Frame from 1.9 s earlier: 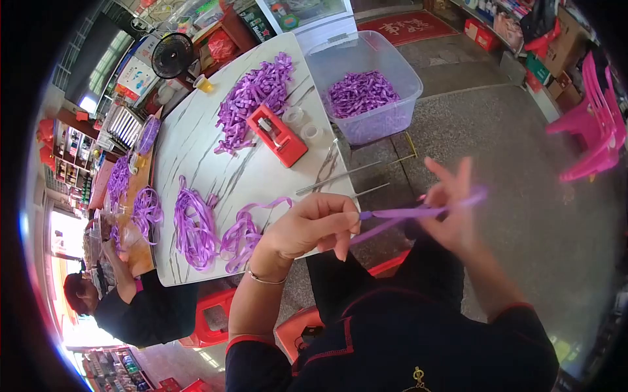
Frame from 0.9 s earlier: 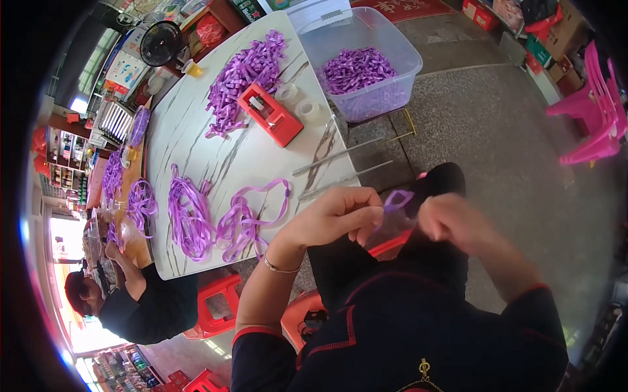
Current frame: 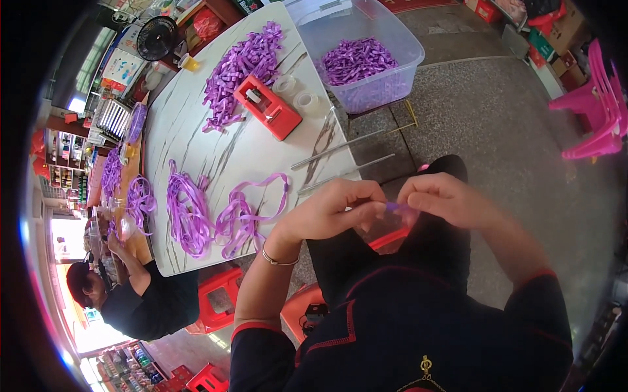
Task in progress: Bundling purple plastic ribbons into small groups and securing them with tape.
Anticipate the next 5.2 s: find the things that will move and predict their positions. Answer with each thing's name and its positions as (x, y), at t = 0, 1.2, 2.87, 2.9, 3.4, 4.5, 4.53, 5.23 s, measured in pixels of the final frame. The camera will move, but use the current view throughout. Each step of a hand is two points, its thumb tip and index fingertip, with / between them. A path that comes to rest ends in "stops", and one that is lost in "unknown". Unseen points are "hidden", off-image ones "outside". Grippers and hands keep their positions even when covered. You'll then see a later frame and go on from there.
purple ribbon: (395, 208) (374, 144) (395, 211) (395, 211) (407, 202) (377, 167) (379, 169) (368, 132)
left hand: (380, 210)/(378, 215) (356, 133)/(356, 129) (365, 131)/(359, 130) (365, 131)/(359, 130) (367, 133)/(360, 131) (364, 140)/(359, 140) (364, 140)/(359, 139) (353, 124)/(351, 131)
right hand: (408, 200)/(405, 215) (382, 149)/(376, 153) (419, 298)/(417, 292) (419, 298)/(417, 292) (443, 285)/(430, 261) (391, 193)/(386, 196) (394, 200)/(389, 202) (362, 93)/(353, 103)

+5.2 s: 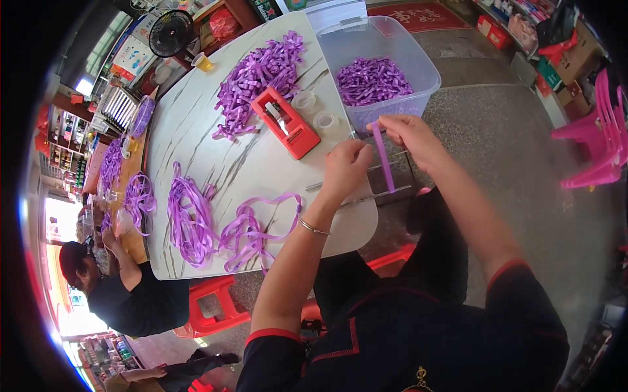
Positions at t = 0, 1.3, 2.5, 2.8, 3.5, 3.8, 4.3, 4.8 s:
purple ribbon: (384, 160) (387, 176) (389, 184) (387, 182) (390, 195) (389, 187) (391, 188) (389, 182)
left hand: (369, 150)/(366, 156) (384, 190)/(391, 185) (388, 215)/(393, 198) (387, 215)/(394, 196) stops
right hand: (384, 120)/(372, 129) (389, 194)/(388, 196) (288, 122)/(294, 121) (282, 117)/(288, 121) (328, 139)/(335, 137) (378, 173)/(387, 172) (391, 180)/(398, 171) (401, 160)/(401, 168)

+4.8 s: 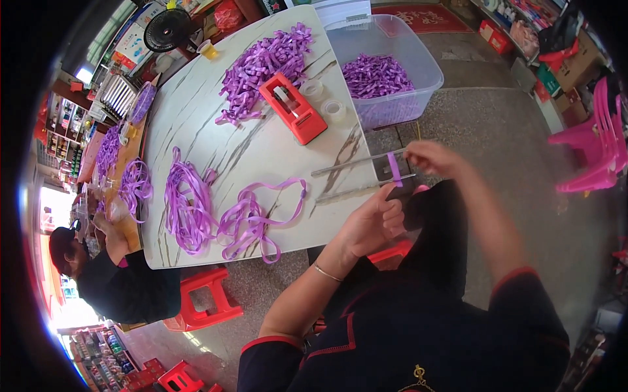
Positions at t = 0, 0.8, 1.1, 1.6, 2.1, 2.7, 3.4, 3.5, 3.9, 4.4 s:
purple ribbon: (394, 170) (392, 171) (393, 170) (392, 172) (391, 170) (393, 170) (392, 172) (394, 173) (442, 183) (392, 180)
left hand: (390, 203)/(400, 182) (389, 203)/(398, 183) (390, 202)/(398, 183) (389, 204)/(400, 183) (390, 203)/(401, 183) (389, 203)/(399, 184) (389, 201)/(401, 185) (391, 198)/(402, 190) (408, 201)/(408, 167) (375, 187)/(377, 173)
right hand: (405, 151)/(404, 160) (394, 164)/(389, 169) (407, 158)/(399, 168) (393, 166)/(388, 171) (385, 165)/(376, 174) (395, 166)/(401, 172) (394, 160)/(380, 163) (393, 160)/(382, 166) (438, 171)/(430, 183) (399, 191)/(395, 178)

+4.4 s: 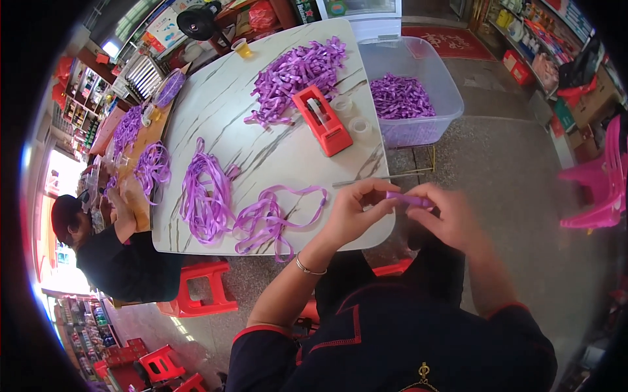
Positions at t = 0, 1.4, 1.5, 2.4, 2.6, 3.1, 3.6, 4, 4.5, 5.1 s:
purple ribbon: (276, 208) (276, 208) (276, 208) (302, 144) (373, 168) (408, 129) (539, 159) (450, 226) (438, 219) (439, 216)
left hand: (393, 204)/(396, 192) (297, 205)/(290, 201) (308, 214)/(298, 208) (316, 77)/(317, 82) (379, 155)/(380, 145) (320, 200)/(307, 173) (303, 164)/(291, 142) (444, 205)/(458, 205) (431, 213)/(437, 218) (438, 208)/(443, 213)
right hand: (414, 211)/(412, 199) (415, 253)/(426, 246) (415, 259)/(427, 253) (437, 211)/(433, 209) (401, 165)/(396, 155) (469, 95)/(455, 106) (560, 144)/(551, 141) (476, 214)/(473, 225) (459, 213)/(458, 225) (455, 206)/(452, 194)

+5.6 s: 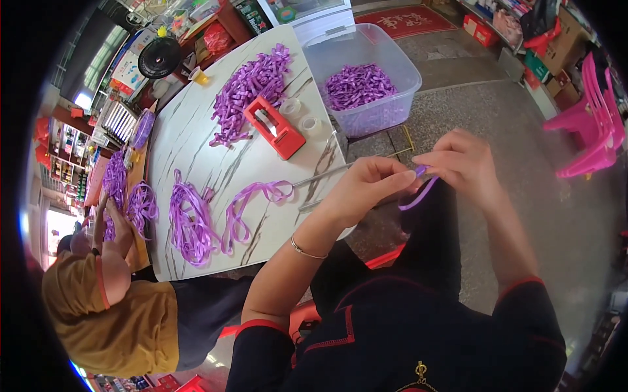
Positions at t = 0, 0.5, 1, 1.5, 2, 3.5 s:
purple ribbon: (421, 188) (418, 164) (392, 181) (371, 174) (393, 169) (387, 218)
left hand: (409, 174)/(415, 182) (412, 151)/(417, 155) (352, 135)/(367, 147) (302, 154)/(313, 165) (305, 197)/(312, 210) (375, 218)/(373, 224)
right hand: (430, 167)/(423, 153) (408, 191)/(399, 188) (415, 244)/(413, 238) (422, 218)/(423, 201) (432, 183)/(469, 133) (411, 206)/(416, 229)

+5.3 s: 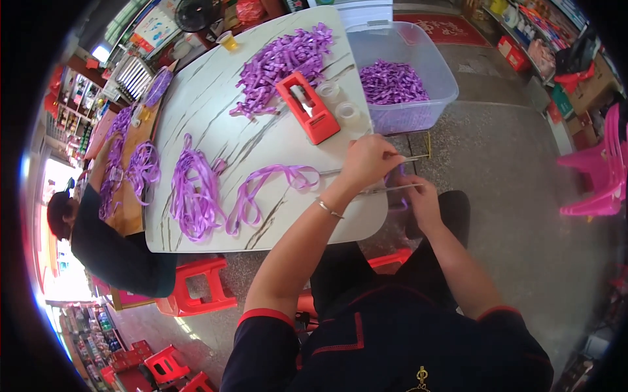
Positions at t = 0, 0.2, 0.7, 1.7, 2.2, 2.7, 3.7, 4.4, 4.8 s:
purple ribbon: (399, 180) (408, 188) (409, 230) (409, 242) (427, 244) (432, 179) (399, 186) (406, 180) (396, 160)
left hand: (397, 160)/(392, 156) (400, 161)/(393, 157) (398, 156)/(391, 154) (398, 155)/(389, 153) (397, 159)/(390, 161) (396, 157)/(391, 157) (395, 162)/(392, 160) (395, 163)/(388, 161) (389, 149)/(383, 155)
right hand: (400, 180)/(393, 182) (410, 215)/(405, 217) (413, 309)/(412, 305) (417, 327)/(411, 322) (443, 337)/(441, 322) (508, 196)/(488, 169) (399, 190)/(394, 196) (433, 184)/(418, 187) (398, 128)/(387, 134)

